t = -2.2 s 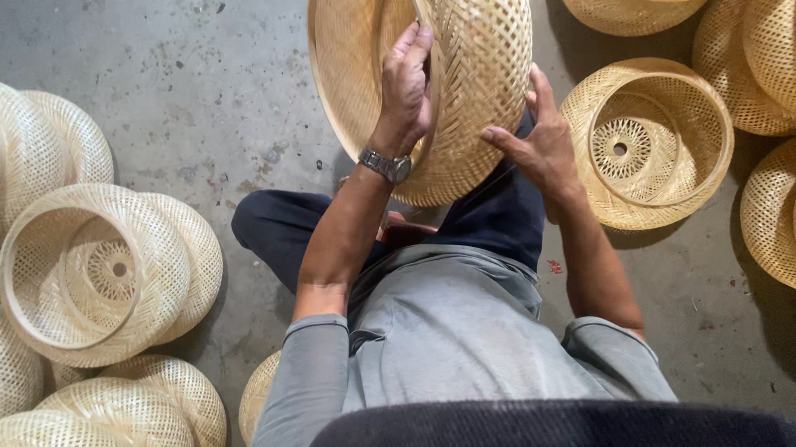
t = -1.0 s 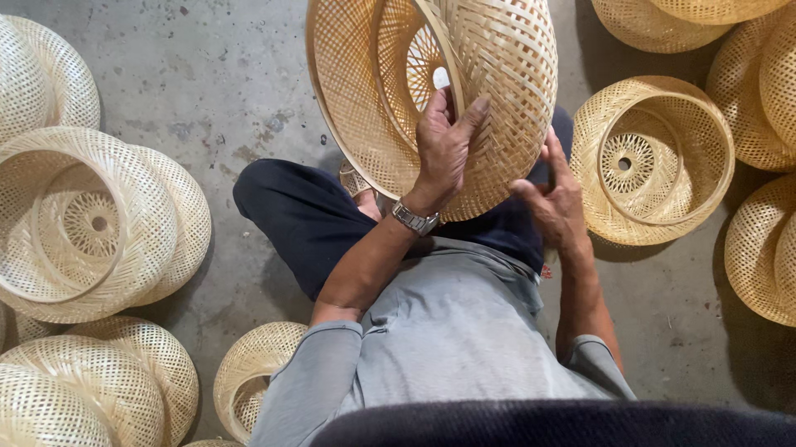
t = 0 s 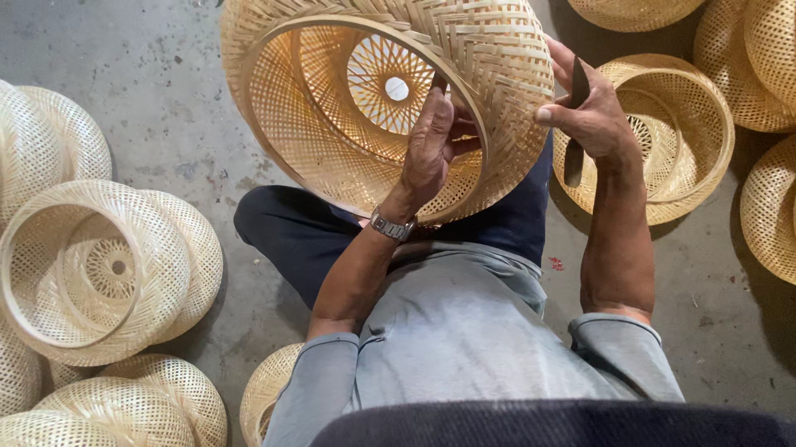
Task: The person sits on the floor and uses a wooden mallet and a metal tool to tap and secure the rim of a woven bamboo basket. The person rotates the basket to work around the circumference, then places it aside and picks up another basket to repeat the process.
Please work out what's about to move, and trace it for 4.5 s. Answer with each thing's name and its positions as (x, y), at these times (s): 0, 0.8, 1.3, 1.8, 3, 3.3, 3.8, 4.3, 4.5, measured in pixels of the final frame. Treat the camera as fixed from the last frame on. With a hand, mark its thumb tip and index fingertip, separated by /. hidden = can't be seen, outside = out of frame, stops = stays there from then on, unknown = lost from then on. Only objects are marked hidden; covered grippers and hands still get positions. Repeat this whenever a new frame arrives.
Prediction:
woven bamboo basket: (388, 93) (399, 86) (390, 82) (418, 93) (321, 47) (202, 98) (142, 186) (143, 179) (146, 178)
knife with wooden handle: (576, 124) (576, 136) (590, 152) (602, 167) (565, 164) (488, 231) (432, 157) (335, 107) (330, 107)
left hand: (440, 103)/(473, 96) (445, 69)/(460, 56) (471, 71)/(471, 52) (483, 113)/(483, 98) (320, 3)/outside (210, 35)/(157, 10) (185, 126)/(134, 115) (210, 124)/(147, 111) (218, 120)/(162, 110)
right hand: (535, 118)/(538, 38) (534, 127)/(548, 46) (495, 168)/(527, 102) (557, 107)/(585, 69) (560, 99)/(545, 86) (471, 184)/(455, 187) (379, 152)/(360, 127) (268, 136)/(243, 79) (264, 132)/(239, 81)

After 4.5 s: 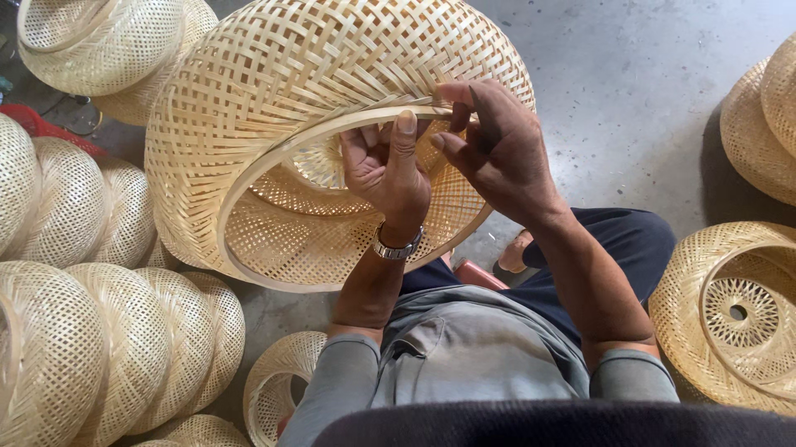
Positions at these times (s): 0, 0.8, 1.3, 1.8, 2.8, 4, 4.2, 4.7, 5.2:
woven bamboo basket: (340, 139) (343, 143) (415, 128) (437, 127) (451, 125) (459, 119) (463, 122) (474, 132) (477, 132)
knife with wooden handle: (495, 139) (484, 127) (558, 120) (586, 142) (598, 150) (697, 196) (704, 152) (755, 138) (716, 147)
left hand: (404, 119)/(370, 98) (426, 111)/(409, 96) (360, 107)/(336, 72) (391, 84)/(386, 72) (409, 63)/(417, 64) (463, 74)/(476, 64) (469, 78)/(488, 71) (491, 87)/(519, 84) (497, 85)/(528, 93)
right hand: (435, 139)/(440, 97) (451, 105)/(463, 101) (541, 91)/(546, 106) (567, 118)/(573, 127) (582, 125)/(585, 137) (632, 149)/(656, 90) (582, 127)/(599, 67) (565, 136)/(550, 81) (562, 140)/(542, 106)

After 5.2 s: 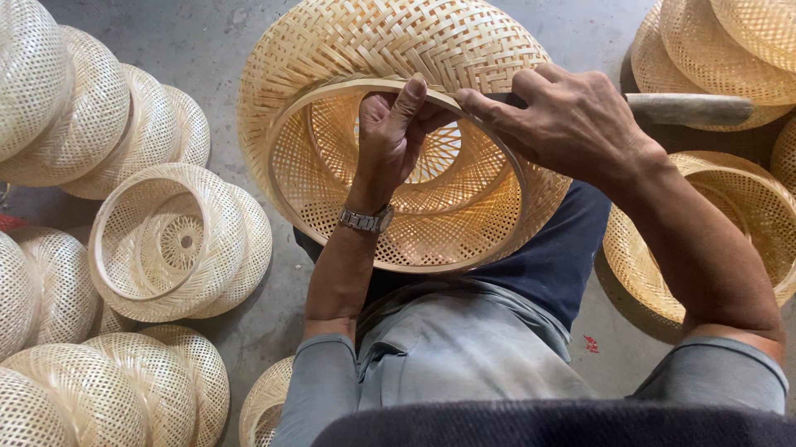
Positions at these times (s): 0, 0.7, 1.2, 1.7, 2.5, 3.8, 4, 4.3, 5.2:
knife with wooden handle: (622, 107) (645, 122) (643, 108) (634, 107) (634, 164) (559, 227) (561, 227) (566, 224) (626, 214)
left hand: (411, 82)/(444, 85) (415, 83)/(446, 88) (417, 84)/(448, 85) (426, 88)/(456, 93) (463, 89)/(482, 96) (498, 78)/(505, 101) (495, 77)/(507, 94) (515, 107)/(522, 121) (435, 90)/(444, 89)
right hand: (487, 124)/(461, 95) (511, 125)/(486, 87) (497, 129)/(468, 84) (509, 94)/(480, 71) (615, 100)/(608, 122) (542, 161)/(542, 169) (541, 165)/(543, 167) (512, 187)/(579, 126) (583, 155)/(578, 134)

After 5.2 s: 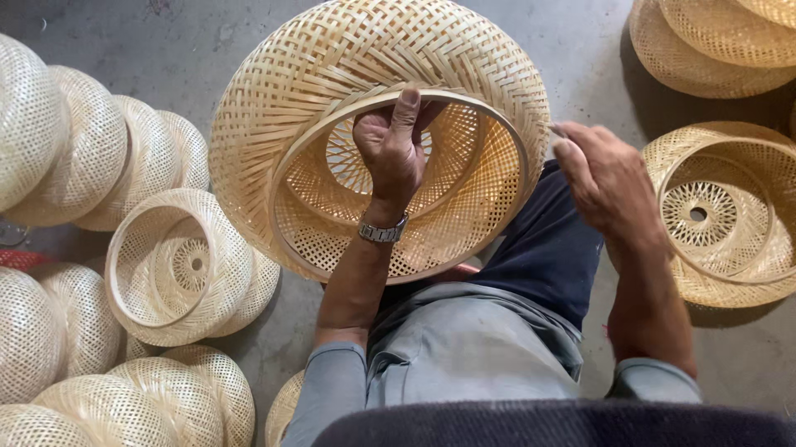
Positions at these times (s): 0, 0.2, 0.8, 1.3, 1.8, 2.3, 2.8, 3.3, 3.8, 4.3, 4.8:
knife with wooden handle: (618, 192) (623, 160) (611, 148) (593, 146) (602, 123) (589, 122) (580, 118) (584, 103) (604, 89) (596, 103) (530, 99)
left hand: (408, 92)/(418, 90) (413, 101)/(421, 94) (414, 106)/(432, 103) (418, 105)/(425, 94) (433, 105)/(436, 99) (420, 97)/(417, 88) (407, 101)/(406, 100) (404, 93)/(397, 85) (412, 83)/(409, 78) (407, 83)/(405, 74) (412, 79)/(401, 69)
right hand: (566, 139)/(562, 117) (543, 125)/(545, 83) (481, 125)/(515, 122) (485, 110)/(521, 119) (485, 87)/(524, 103) (469, 87)/(509, 104) (454, 88)/(489, 107) (448, 79)/(487, 95) (449, 82)/(487, 91) (455, 88)/(490, 101) (472, 93)/(496, 75)

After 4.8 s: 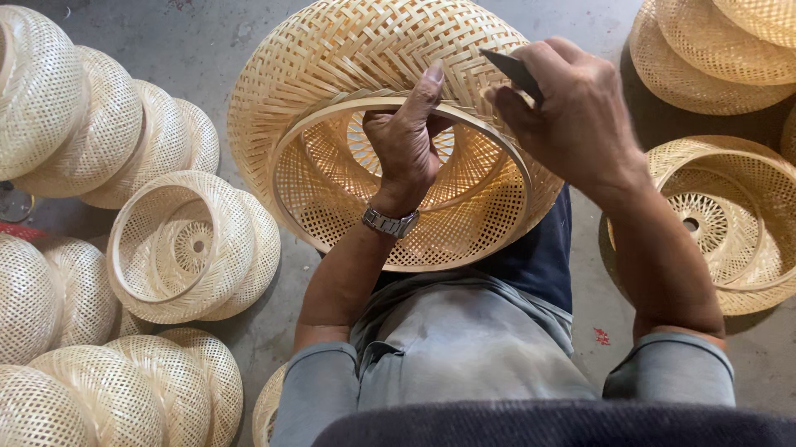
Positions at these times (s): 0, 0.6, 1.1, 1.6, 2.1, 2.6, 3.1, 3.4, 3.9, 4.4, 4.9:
woven bamboo basket: (397, 130) (399, 133) (395, 130) (394, 129) (394, 129) (404, 122) (366, 131) (379, 129) (387, 130) (387, 134) (385, 137)
knife with wooden handle: (547, 102) (529, 92) (529, 122) (540, 150) (539, 147) (571, 147) (553, 139) (566, 144) (587, 154) (616, 160) (612, 154)
left hand: (433, 75)/(422, 65) (442, 78)/(440, 67) (438, 78)/(436, 67) (438, 77)/(433, 65) (443, 74)/(443, 64) (345, 86)/(375, 97) (385, 80)/(396, 73) (399, 79)/(412, 76) (412, 86)/(411, 75) (407, 82)/(413, 72) (405, 90)/(406, 71)
right hand: (491, 92)/(515, 77) (476, 79)/(508, 64) (476, 135)/(472, 101) (482, 145)/(474, 90) (482, 139)/(473, 87) (499, 118)/(507, 115) (484, 137)/(496, 84) (486, 135)/(489, 96) (546, 117)/(543, 120) (513, 119)/(538, 122) (513, 126)/(537, 116)

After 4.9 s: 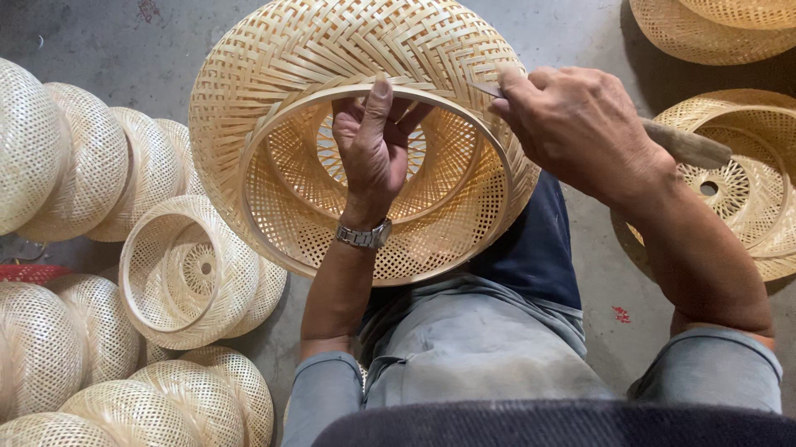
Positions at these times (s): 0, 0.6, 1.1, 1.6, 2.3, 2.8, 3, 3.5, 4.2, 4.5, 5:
knife with wooden handle: (603, 122) (582, 116) (573, 119) (584, 119) (597, 130) (587, 124) (586, 123) (596, 114) (528, 132) (523, 137) (522, 139)
left hand: (375, 87)/(374, 67) (378, 98)/(382, 69) (378, 98)/(382, 69) (407, 82)/(399, 68) (402, 72)/(390, 65) (405, 72)/(395, 64) (405, 70)/(396, 63) (427, 79)/(422, 75) (426, 73)/(422, 72) (425, 72)/(427, 74) (429, 72)/(432, 75)
right hand: (494, 108)/(519, 92) (450, 104)/(495, 107) (449, 101)/(494, 103) (442, 87)/(490, 103) (463, 100)/(508, 118) (455, 107)/(508, 115) (457, 109)/(508, 115) (459, 90)/(506, 106) (472, 123)/(449, 92) stops

